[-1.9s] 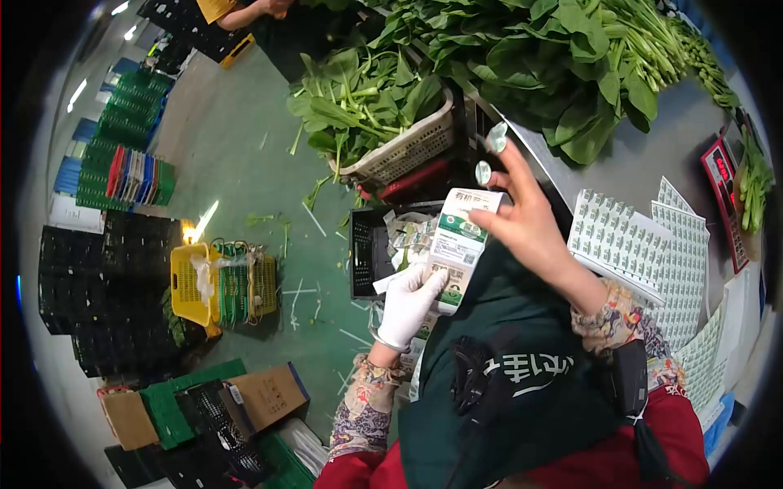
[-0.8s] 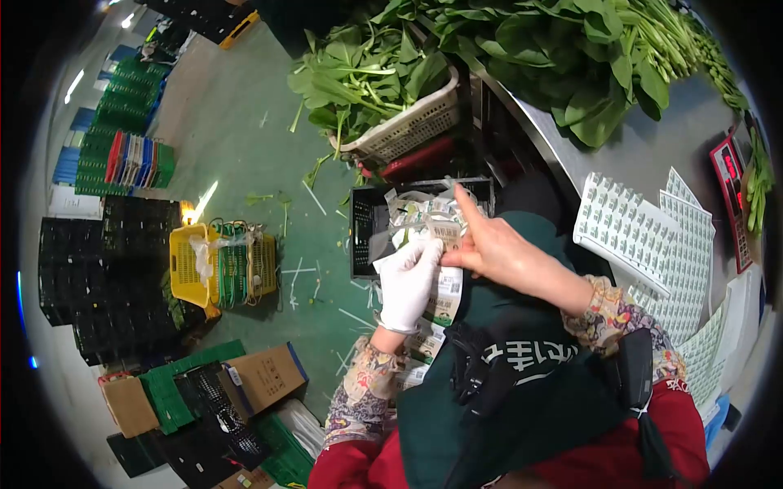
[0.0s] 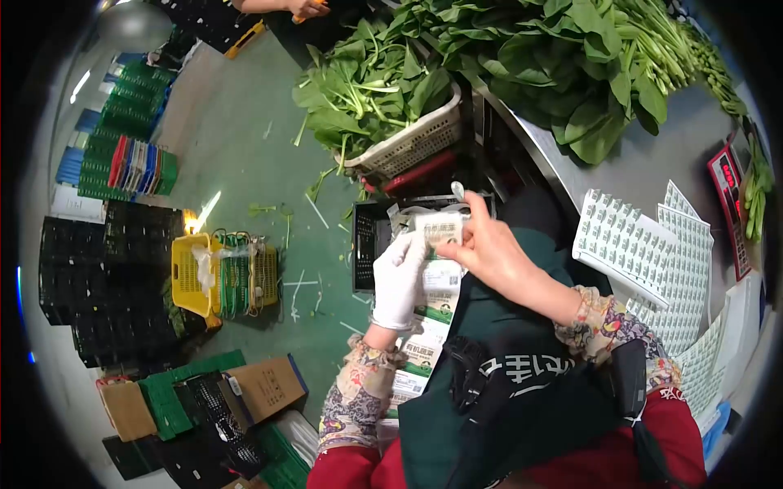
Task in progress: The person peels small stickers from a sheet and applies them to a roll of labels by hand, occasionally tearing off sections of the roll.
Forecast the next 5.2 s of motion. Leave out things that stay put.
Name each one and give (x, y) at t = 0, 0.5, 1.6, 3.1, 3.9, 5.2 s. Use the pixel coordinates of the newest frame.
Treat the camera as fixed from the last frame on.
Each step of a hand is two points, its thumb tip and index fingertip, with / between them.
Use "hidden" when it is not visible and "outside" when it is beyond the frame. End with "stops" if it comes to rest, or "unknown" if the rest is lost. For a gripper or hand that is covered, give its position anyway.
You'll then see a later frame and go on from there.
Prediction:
strip of green and white labels: (439, 276) (424, 283) (429, 188) (432, 277) (443, 273) (434, 291)
small oval sticker: hidden hidden hidden (464, 190) (498, 152) (463, 191)
left hand: (422, 242)/(430, 240) (415, 232)/(420, 234) (411, 202)/(396, 190) (414, 261)/(425, 266) (432, 270)/(438, 276) (420, 264)/(430, 267)
right hand: (447, 249)/(464, 203) (427, 259)/(436, 271) (618, 209)/(616, 201) (479, 240)/(463, 195) (478, 226)/(489, 163) (449, 252)/(457, 209)

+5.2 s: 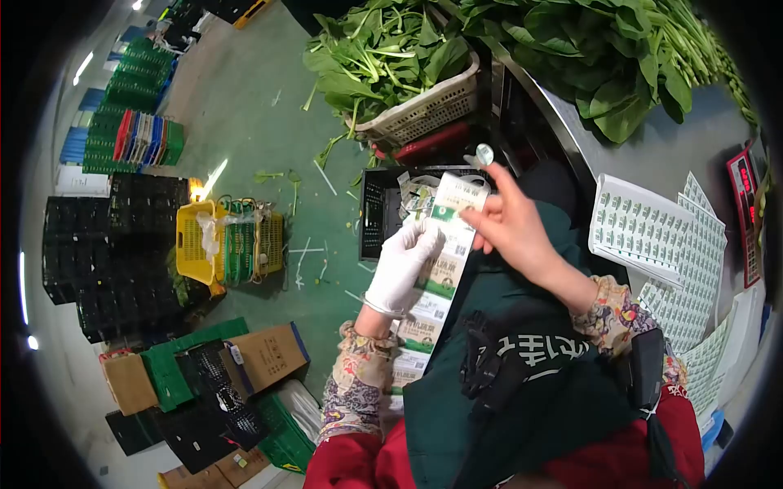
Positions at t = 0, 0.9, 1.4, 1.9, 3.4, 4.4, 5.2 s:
strip of green and white labels: (448, 259) (442, 255) (452, 240) (468, 189) (453, 218) (471, 190) (471, 190)
folded sheet of small stickers: (640, 231) (640, 231) (640, 231) (640, 231) (642, 229) (552, 243) (636, 257)
small oval sticker: (485, 154) (471, 165) (550, 103) (512, 128) hidden hidden hidden
left hand: (435, 229)/(445, 234) (440, 225)/(440, 215) (381, 380)/(377, 367) (364, 254)/(368, 249) (444, 205)/(457, 210) (458, 205)/(460, 213) (555, 191)/(557, 192)
right hand: (467, 218)/(477, 174) (458, 223)/(476, 171) (520, 141)/(536, 110) (494, 169)/(501, 136) (645, 196)/(652, 180) (612, 207)/(602, 175) (695, 228)/(696, 242)

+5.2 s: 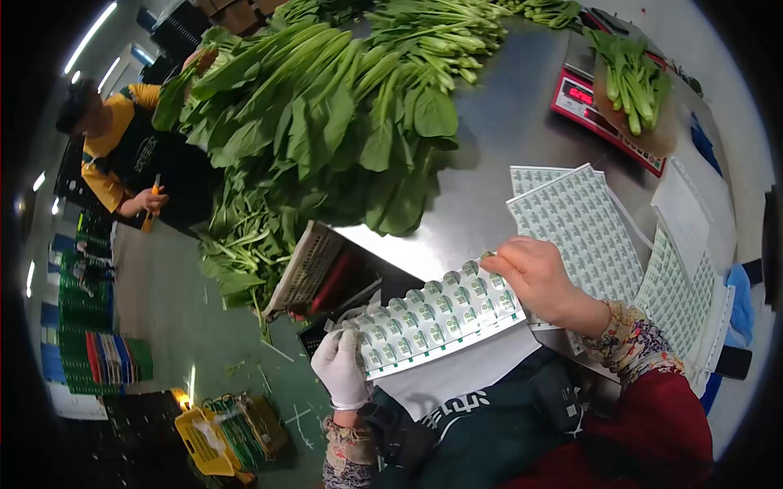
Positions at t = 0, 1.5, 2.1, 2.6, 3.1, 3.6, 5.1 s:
strip of green and white labels: (352, 318) (352, 318) (353, 348) (363, 367) (372, 363) (365, 354) (371, 368)
folded sheet of small stickers: (445, 333) (486, 285) (471, 276) stops
small oval sticker: hidden hidden hidden (308, 349) (299, 341) (294, 326) (297, 329)
left hand: (350, 333)/(355, 330) (407, 259)/(416, 262) (290, 375)/(290, 350) (309, 387)/(319, 382) (319, 386)/(324, 377) (319, 389)/(325, 375) (324, 391)/(331, 384)
right hand: (484, 266)/(504, 268) (546, 200)/(526, 155) (352, 356)/(318, 338) (329, 390)/(309, 362) (332, 384)/(302, 338) (319, 372)/(299, 325) (326, 389)/(304, 329)

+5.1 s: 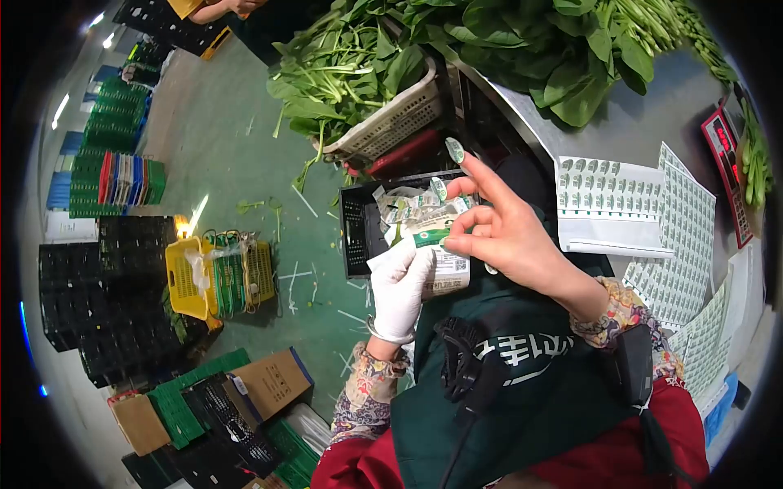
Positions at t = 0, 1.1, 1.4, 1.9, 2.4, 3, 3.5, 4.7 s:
strip of green and white labels: (438, 251) (428, 241) (435, 246) (426, 249) (437, 254) (455, 266) (413, 235) (437, 237)
small oval sticker: (455, 150) (434, 190) (432, 219) (419, 214) (470, 156) (456, 162) (464, 156) (449, 157)
small oval sticker: (438, 188) hidden hidden hidden (472, 206) (464, 193) (457, 183) (434, 181)
left hand: (424, 250)/(434, 245) (413, 241)/(428, 234) (418, 240)/(432, 230) (417, 238)/(394, 216) (418, 242)/(417, 228) (440, 247)/(442, 230) (392, 238)/(381, 213) (443, 251)/(407, 207)
right hand: (454, 245)/(459, 156) (454, 250)/(440, 201) (460, 238)/(432, 234) (474, 218)/(436, 217) (481, 205)/(460, 176) (453, 230)/(457, 168) (461, 217)/(467, 163) (453, 243)/(452, 156)

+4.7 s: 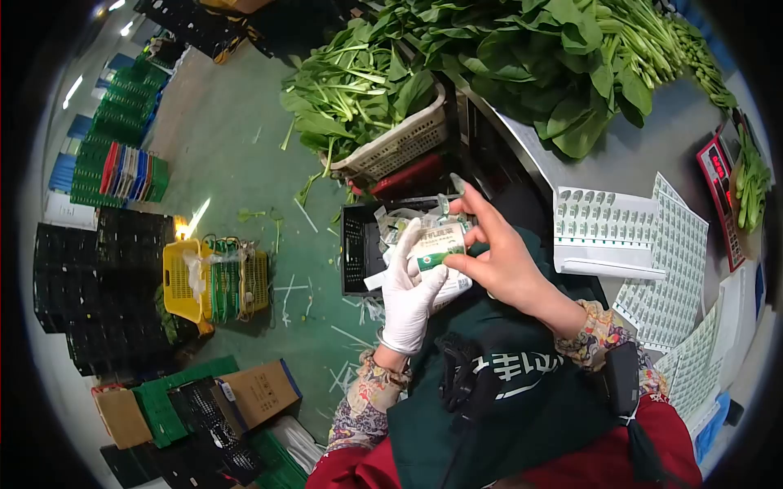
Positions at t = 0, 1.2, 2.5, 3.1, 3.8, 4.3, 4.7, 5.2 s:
strip of green and white labels: (440, 257) (455, 244) (432, 258) (417, 259) (437, 220) (410, 242) stops
folded sheet of small stickers: (606, 232) (606, 232) (606, 232) (606, 232) (562, 247) (494, 281) (479, 294) (512, 287)
small oval sticker: (458, 183) (476, 179) hidden hidden hidden hidden hidden hidden
left hand: (447, 269)/(414, 227) (436, 276)/(438, 263) (417, 261)/(427, 254) (432, 265)/(433, 255) (404, 248)/(398, 242) (366, 315)/(368, 277) (375, 323)/(385, 310) (402, 309)/(411, 298)
right hand: (456, 262)/(461, 182) (469, 224)/(472, 200) (445, 253)/(450, 216) (529, 231)/(530, 201) (577, 229)/(577, 215) (470, 303)/(472, 287) (431, 333)/(434, 308) (490, 307)/(496, 284)

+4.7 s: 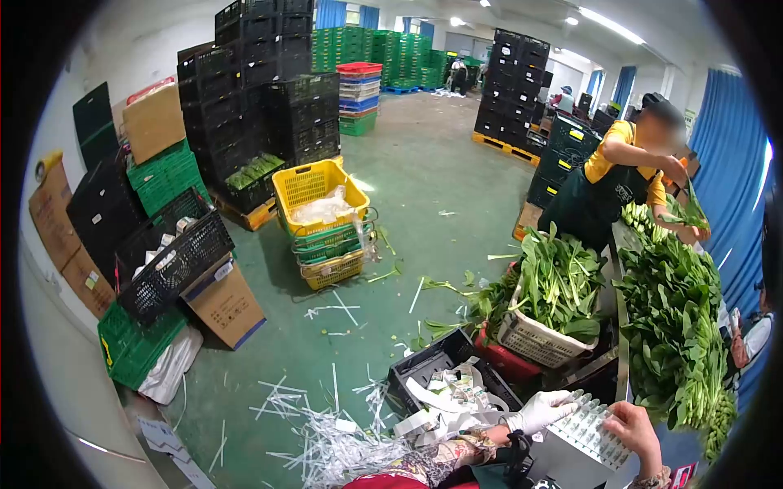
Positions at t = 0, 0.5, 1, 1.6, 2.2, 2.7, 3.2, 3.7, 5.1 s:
strip of green and white labels: (458, 394) (458, 394) (458, 394) (629, 429) (595, 419) (598, 407) (584, 414) (567, 410) (589, 411)
folded sheet of small stickers: (585, 440) (587, 452) (595, 481) (640, 468) stops
small oval sticker: hidden hidden hidden hidden hidden (620, 387) (600, 389) (607, 392) (628, 387)
left hand: (575, 407)/(576, 407) (598, 408)/(595, 409) (633, 436)/(630, 439) (647, 396)/(643, 396) (595, 409)/(588, 419) (592, 409)/(587, 413) (586, 407)/(582, 410) (568, 405)/(563, 410) (558, 438)/(558, 412)
right hand: (606, 424)/(611, 416) (633, 425)/(629, 423) (646, 431)/(645, 429) (643, 459)/(662, 440) (600, 432)/(605, 416) (601, 413)/(617, 391) (587, 421)/(601, 395) (598, 411)/(603, 396) (613, 400)/(621, 389)

